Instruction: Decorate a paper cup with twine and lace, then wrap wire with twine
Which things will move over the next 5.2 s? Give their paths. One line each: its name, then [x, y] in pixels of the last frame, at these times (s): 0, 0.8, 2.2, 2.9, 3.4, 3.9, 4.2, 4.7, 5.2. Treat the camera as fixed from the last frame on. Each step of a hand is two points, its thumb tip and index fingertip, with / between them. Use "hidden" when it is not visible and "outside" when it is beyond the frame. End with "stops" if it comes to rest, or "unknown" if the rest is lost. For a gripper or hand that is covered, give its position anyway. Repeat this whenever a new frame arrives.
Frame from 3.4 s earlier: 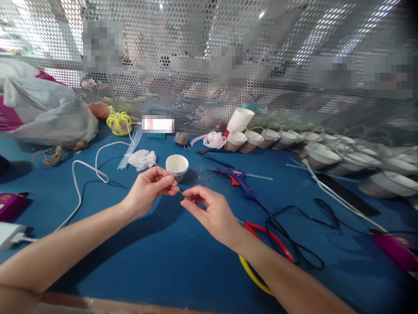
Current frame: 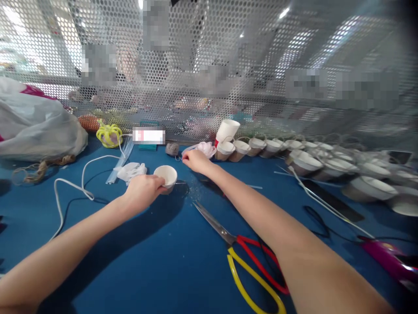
twine-wrapped paper cup: [167, 178] [170, 190] [170, 190] [170, 190] [170, 190] [179, 165] stops
thin silver wire: [174, 183] [164, 170] [156, 159] [170, 181] [174, 184] [170, 196] [174, 177] [180, 214] [179, 207]
ball of grey twine: [172, 149] [173, 150] [168, 146] [155, 154] [159, 156] [162, 154] stops
left hand: [165, 188]/[160, 189] [164, 176]/[158, 175] [155, 167]/[151, 167] [170, 183]/[178, 177] [167, 189]/[155, 204] [165, 202]/[148, 210] [170, 186]/[161, 200] [176, 191]/[170, 198] [187, 207]/[179, 217]
right hand: [180, 160]/[181, 157] [185, 145]/[186, 141] [177, 117]/[172, 116] [177, 194]/[173, 185] [175, 209]/[172, 204] [180, 171]/[181, 172] [184, 175]/[181, 172] [192, 185]/[191, 190] [184, 198]/[182, 197]

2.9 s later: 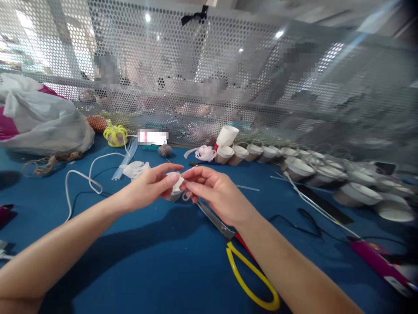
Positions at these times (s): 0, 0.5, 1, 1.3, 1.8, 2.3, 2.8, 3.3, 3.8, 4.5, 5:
twine-wrapped paper cup: [174, 188] [174, 188] [182, 165] stops
thin silver wire: [178, 175] [181, 179] [177, 189] [179, 174] [185, 207] [184, 201] [184, 193] [182, 190] [179, 188] [180, 190] [185, 190]
blue hot glue gun: [225, 186] [225, 186] [225, 186] [225, 186] [225, 186] [225, 186] [225, 184] [225, 183] [236, 196] [231, 205] [222, 194]
left hand: [179, 175]/[185, 172] [175, 183]/[163, 196] [172, 194]/[156, 202] [176, 180]/[168, 194] [181, 187]/[175, 193] [191, 201]/[183, 211] [188, 196]/[179, 206] [186, 193]/[175, 200] [183, 191]/[171, 198] [182, 193]/[171, 200] [181, 192]/[180, 191]
right hand: [185, 186]/[182, 178] [181, 202]/[178, 197] [184, 171]/[184, 172] [187, 174]/[184, 171] [197, 181]/[195, 186] [189, 192]/[187, 192] [214, 174]/[207, 174] [232, 193]/[230, 188] [219, 202]/[214, 199] [214, 208]/[221, 221] [207, 202]/[205, 199]

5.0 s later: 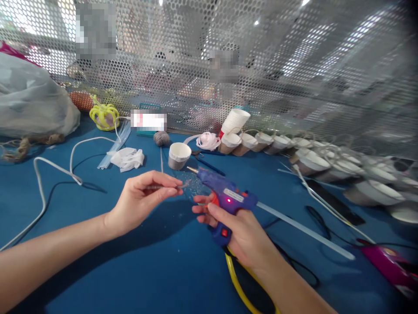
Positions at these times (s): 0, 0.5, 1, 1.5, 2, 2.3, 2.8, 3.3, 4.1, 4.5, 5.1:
thin silver wire: [181, 187] [170, 228] [191, 209] [174, 221] [172, 196] [172, 196] [172, 195] stops
blue hot glue gun: [227, 192] [227, 188] [254, 181] [223, 179] [234, 193] [233, 195] [231, 198] [233, 197] [234, 197] [232, 198] [229, 200]
left hand: [175, 190]/[174, 188] [179, 222]/[191, 222] [166, 188]/[159, 190] [187, 221]/[175, 221] [180, 197]/[168, 198] [178, 196]/[167, 198] [178, 196]/[167, 198] [176, 197]/[167, 198] [174, 195]/[166, 197] stops
right hand: [207, 201]/[205, 196] [205, 193]/[203, 193] [224, 185]/[230, 185] [198, 188]/[200, 188] [210, 200]/[209, 200] [209, 201]/[213, 201] [207, 208]/[215, 215] [209, 203]/[217, 212] [215, 201]/[214, 200] [216, 199]/[214, 205] [213, 198]/[214, 210]

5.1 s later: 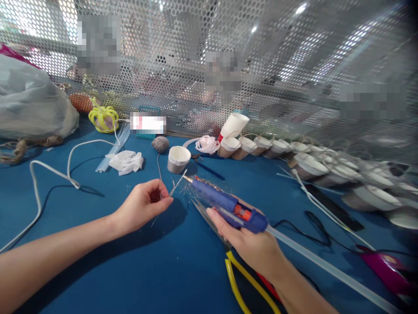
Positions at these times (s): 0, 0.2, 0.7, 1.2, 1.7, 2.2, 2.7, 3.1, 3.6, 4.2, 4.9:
blue hot glue gun: [229, 207] [232, 205] [232, 203] [234, 203] [236, 202] [236, 202] [237, 202] [238, 202] [235, 205] [234, 204] [235, 194]
left hand: [174, 198]/[164, 201] [176, 199]/[167, 201] [181, 202]/[169, 204] [181, 202]/[170, 205] [181, 202]/[170, 205] [181, 203]/[170, 207] [181, 203]/[170, 206] [181, 202]/[170, 205] [182, 202]/[170, 204] [181, 201]/[170, 204] [180, 198]/[169, 202]
right hand: [213, 204]/[214, 216] [214, 207]/[213, 211] [215, 212]/[209, 210] [213, 212]/[210, 212] [213, 208]/[223, 231] [212, 205]/[223, 227] [214, 206]/[225, 230] [213, 205]/[213, 210] [214, 208]/[217, 224] [210, 210]/[223, 233] [216, 200]/[213, 203]

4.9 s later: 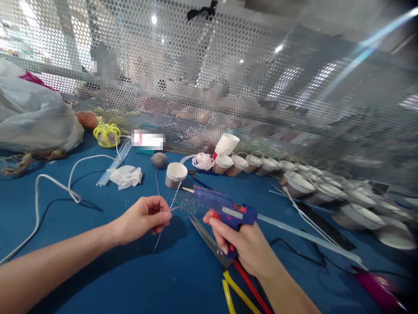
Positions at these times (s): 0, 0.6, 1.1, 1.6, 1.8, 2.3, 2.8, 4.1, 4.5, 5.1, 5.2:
thin silver wire: [168, 215] [167, 201] [167, 201] [168, 201] [168, 201] [173, 208] [190, 205] [178, 204] [176, 206] stops
blue hot glue gun: [225, 209] [220, 200] [220, 209] [220, 215] stops
scissors with red and yellow handles: [228, 266] [228, 266] [228, 266] [225, 280] stops
left hand: [177, 213]/[166, 217] [168, 206]/[162, 211] [167, 204]/[162, 210] [166, 206]/[161, 210] [169, 206]/[163, 210] [172, 210]/[165, 213] [166, 206]/[163, 206] [168, 209]/[163, 214] [166, 207]/[161, 212] [166, 212]/[161, 216] [166, 211]/[161, 215]
right hand: [210, 215]/[208, 218] [214, 201]/[222, 214] [216, 203]/[225, 222] [199, 247]/[201, 245] [183, 238]/[184, 231] [179, 195]/[180, 201] [185, 197]/[185, 198] [179, 203]/[181, 210] [179, 205]/[177, 211] [175, 205]/[178, 218] [174, 206]/[179, 219]

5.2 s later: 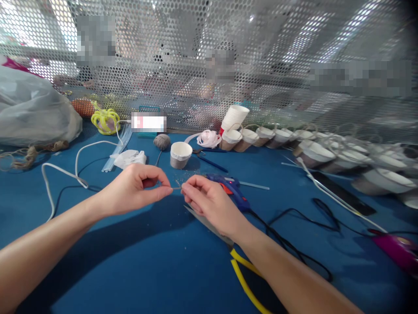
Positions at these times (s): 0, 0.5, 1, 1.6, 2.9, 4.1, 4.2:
thin silver wire: [181, 187] [181, 191] [182, 191] [180, 194] [180, 197] [180, 198] [183, 194]
right hand: [181, 184]/[187, 196] [180, 188]/[185, 198] [183, 188]/[187, 198] [183, 191]/[186, 201] [183, 195]/[186, 206] [182, 197]/[187, 208] [183, 192]/[189, 204]

